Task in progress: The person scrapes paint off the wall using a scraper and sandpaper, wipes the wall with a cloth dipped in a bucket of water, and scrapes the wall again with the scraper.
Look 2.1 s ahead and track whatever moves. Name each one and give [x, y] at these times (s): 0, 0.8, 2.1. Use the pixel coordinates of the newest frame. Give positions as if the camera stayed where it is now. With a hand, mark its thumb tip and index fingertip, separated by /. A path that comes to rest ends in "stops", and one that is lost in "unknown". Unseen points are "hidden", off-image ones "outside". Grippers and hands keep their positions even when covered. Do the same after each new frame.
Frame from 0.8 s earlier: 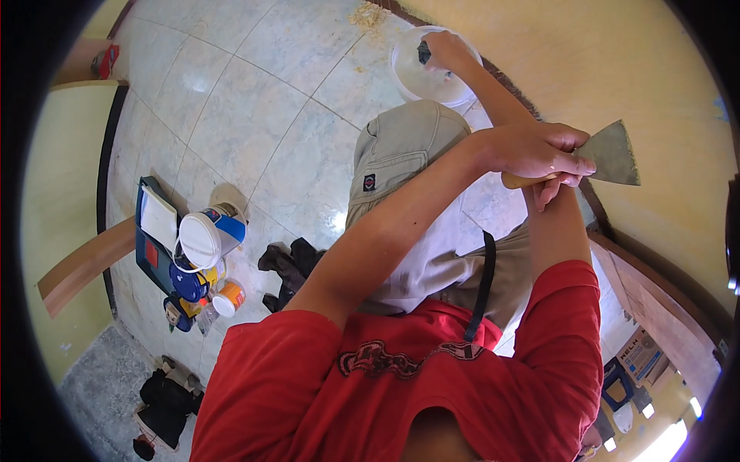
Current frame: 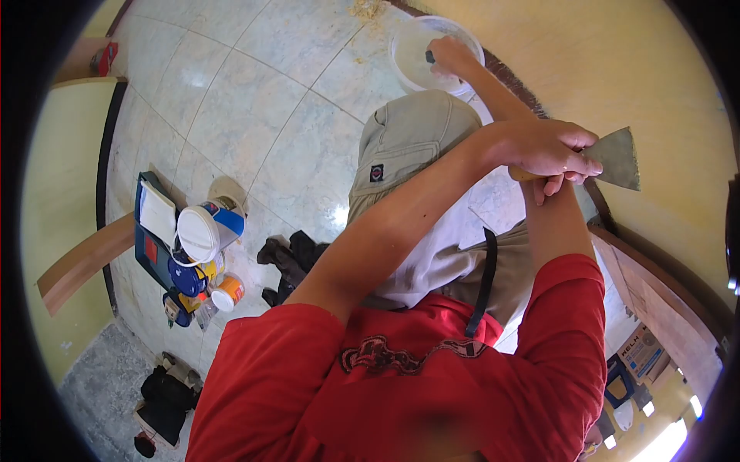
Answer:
metal scraper with yellow handle: [594, 161] [522, 74] [548, 86]
left hand: [601, 174]/[578, 177] [533, 81]/[527, 89] [557, 90]/[547, 98]

